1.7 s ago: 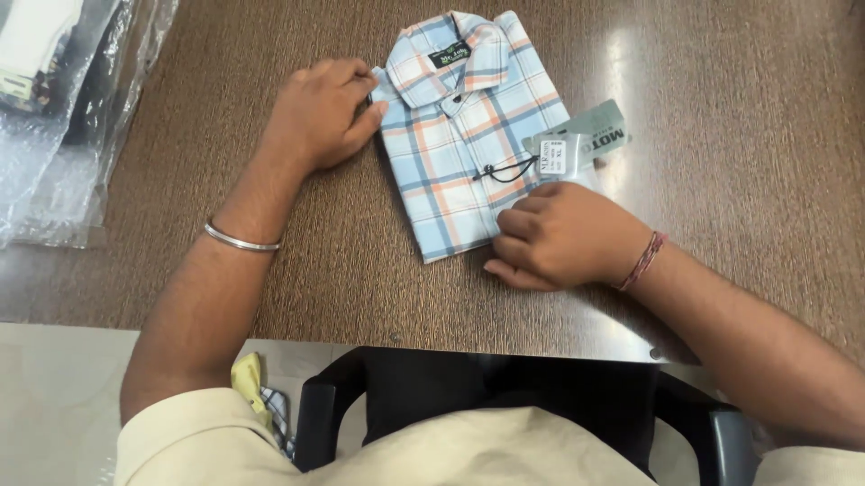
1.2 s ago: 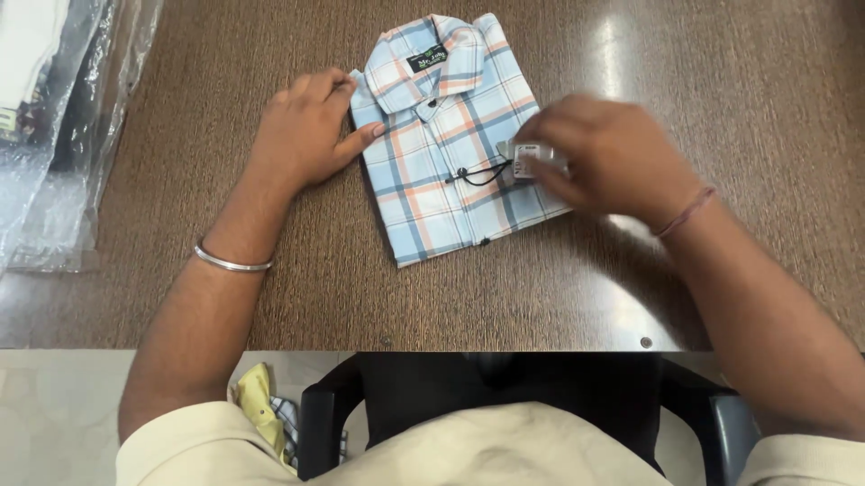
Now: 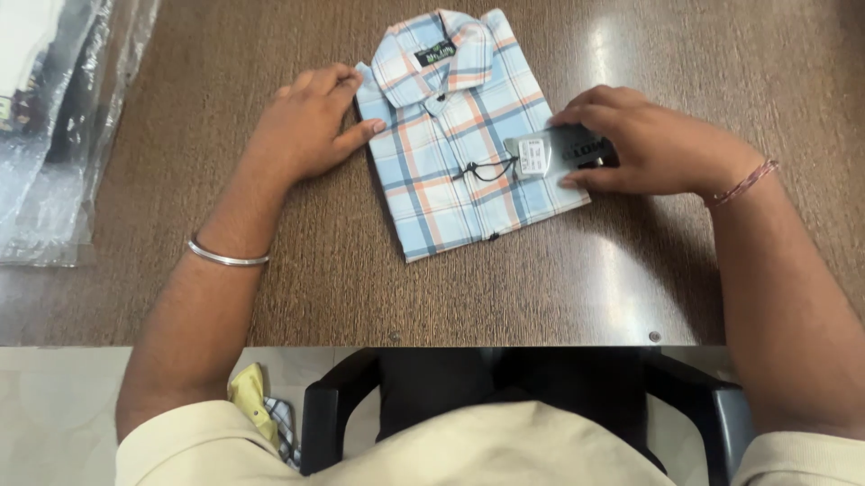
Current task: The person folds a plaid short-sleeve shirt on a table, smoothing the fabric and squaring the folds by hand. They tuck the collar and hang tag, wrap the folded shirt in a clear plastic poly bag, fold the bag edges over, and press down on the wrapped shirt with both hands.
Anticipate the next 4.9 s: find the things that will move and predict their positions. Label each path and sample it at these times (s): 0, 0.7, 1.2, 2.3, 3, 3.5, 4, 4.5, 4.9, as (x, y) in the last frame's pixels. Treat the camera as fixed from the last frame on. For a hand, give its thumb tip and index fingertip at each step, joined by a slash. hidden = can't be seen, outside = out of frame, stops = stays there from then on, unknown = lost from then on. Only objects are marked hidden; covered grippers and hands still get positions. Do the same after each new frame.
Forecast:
gray hang tag: (560, 151) (547, 162) (547, 172) (513, 169) (497, 153) (497, 141) (492, 140) (496, 145) (492, 151)
right hand: (565, 183)/(562, 117) (546, 198)/(556, 122) (581, 213)/(532, 145) (544, 212)/(523, 166) (524, 205)/(531, 173) (517, 197)/(527, 170) (517, 199)/(533, 180) (504, 188)/(507, 111) (488, 211)/(487, 131)

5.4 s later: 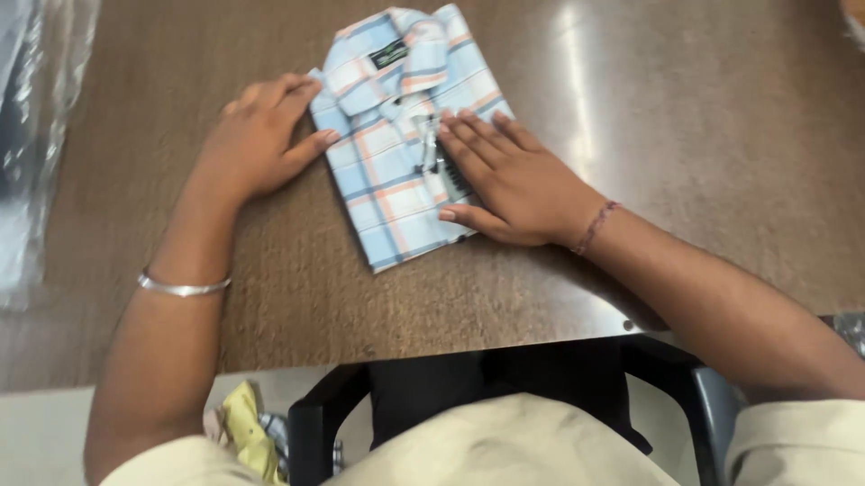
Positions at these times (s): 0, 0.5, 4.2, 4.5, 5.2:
left hand: (332, 139)/(313, 85) (357, 146)/(316, 64) unknown
right hand: (447, 211)/(448, 129) (453, 164)/(469, 82) unknown

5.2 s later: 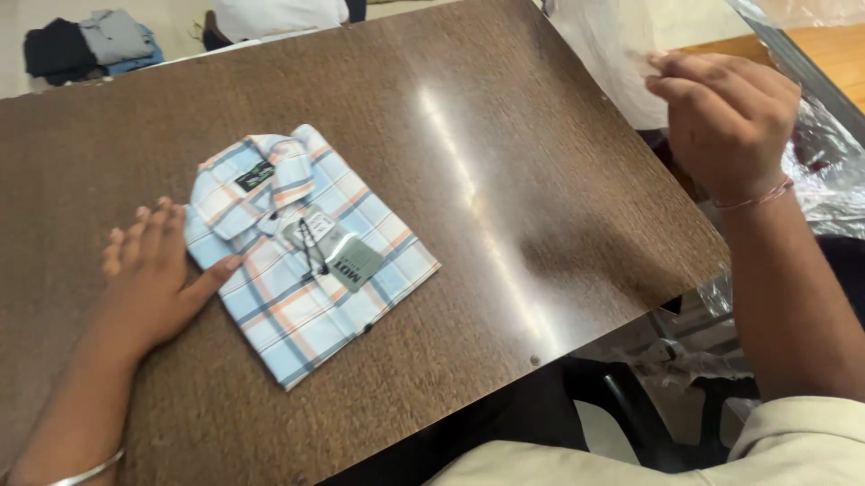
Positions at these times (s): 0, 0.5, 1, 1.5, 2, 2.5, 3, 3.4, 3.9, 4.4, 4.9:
clear plastic poly bag: (615, 54) (376, 132) (258, 188) (255, 188) (249, 190) (241, 192) (243, 192) (240, 197) (212, 207) (145, 204) (141, 198)
left hand: (231, 263)/(171, 207) (227, 251)/(184, 196) (200, 278)/(194, 255) (238, 269)/(222, 234) (249, 274)/(238, 261) (249, 272)/(233, 266) (250, 270)/(248, 245) (255, 278)/(245, 267) (182, 230)/(167, 231) (100, 216)/(102, 210) (131, 213)/(126, 211)
right hand: (664, 65)/(661, 93) (387, 253)/(367, 251) (325, 310)/(307, 309) (337, 302)/(324, 299) (344, 287)/(323, 285) (333, 277)/(317, 273) (336, 283)/(305, 275) (330, 300)/(296, 289) (342, 284)/(311, 273) (348, 218)/(356, 169) (346, 221)/(376, 206)

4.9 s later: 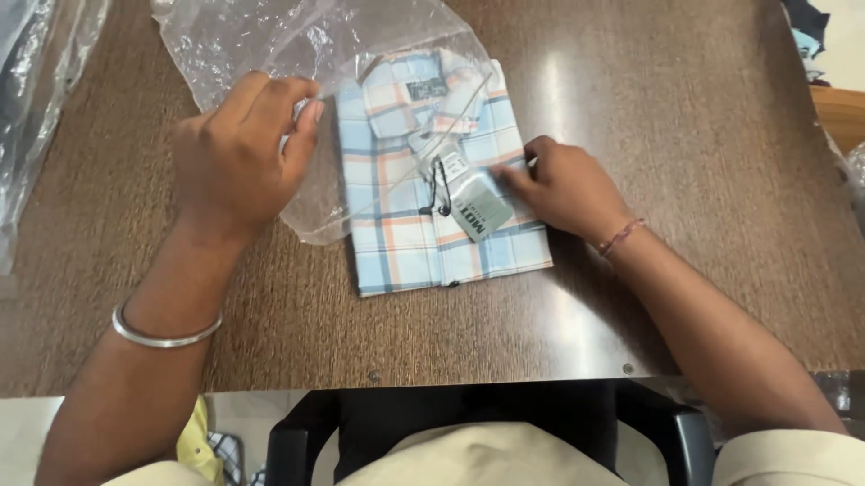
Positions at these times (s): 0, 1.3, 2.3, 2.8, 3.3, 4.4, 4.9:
blue plaid shirt: (441, 175) (614, 117) (608, 114) (624, 110) (632, 110) (668, 84) (666, 79)
clear plastic poly bag: (322, 88) (337, 119) stops
left hand: (308, 102)/(303, 98) (331, 150)/(321, 132) (536, 68)/(516, 63) (552, 70)/(531, 69) (565, 71)/(532, 55) (578, 2)/(586, 1) outside
right hand: (497, 174)/(528, 166) (666, 89)/(692, 85) (670, 65)/(671, 70) (669, 65)/(695, 52) (677, 63)/(698, 46) (826, 7)/outside (742, 51)/outside

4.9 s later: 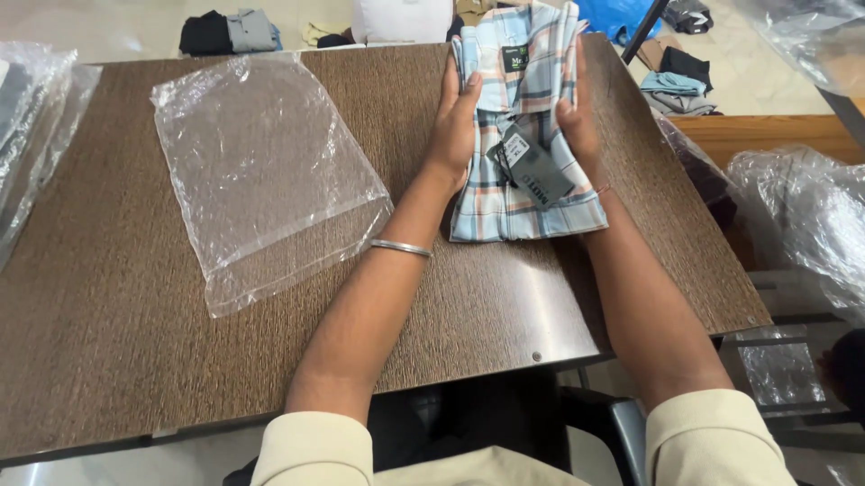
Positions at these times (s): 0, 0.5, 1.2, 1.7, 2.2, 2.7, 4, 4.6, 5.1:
blue plaid shirt: (520, 128) (511, 135) (509, 144) (495, 158) (493, 164) (506, 120) (489, 129) (486, 131) (484, 142)
left hand: (476, 76)/(461, 44) (499, 81)/(483, 33) (529, 101)/(496, 50) (491, 82)/(487, 90) (478, 82)/(490, 90) (448, 85)/(426, 65) (419, 103)/(422, 102) (417, 109)/(418, 110) (424, 114)/(425, 108)
right hand: (561, 104)/(573, 37) (506, 135)/(537, 55) (510, 148)/(509, 73) (485, 168)/(481, 104) (444, 199)/(481, 111) (507, 159)/(479, 102) (521, 170)/(537, 110) (505, 139)/(508, 89) (508, 128)/(511, 119)

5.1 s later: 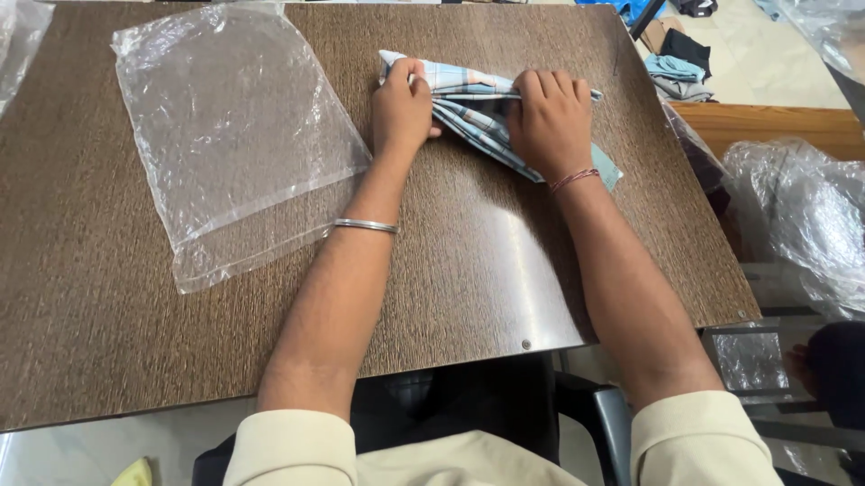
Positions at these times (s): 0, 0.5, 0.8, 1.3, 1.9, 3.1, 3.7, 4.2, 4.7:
blue plaid shirt: (487, 112) (482, 121) (480, 115) (467, 88) (473, 92) (481, 107) (486, 123) stops
left hand: (423, 77)/(424, 70) (450, 92)/(419, 62) (446, 91)/(418, 51) (428, 73)/(391, 33) (493, 111)/(491, 44) (454, 89)/(450, 80) (484, 102)/(460, 93) (489, 102)/(458, 97) (504, 115)/(475, 103)
right hand: (515, 99)/(519, 89) (486, 132)/(482, 123) (464, 150)/(481, 113) (512, 122)/(499, 72) (528, 105)/(506, 79) (550, 85)/(557, 72) (552, 73)/(564, 84) (574, 52)/(574, 44) (496, 123)/(507, 88)

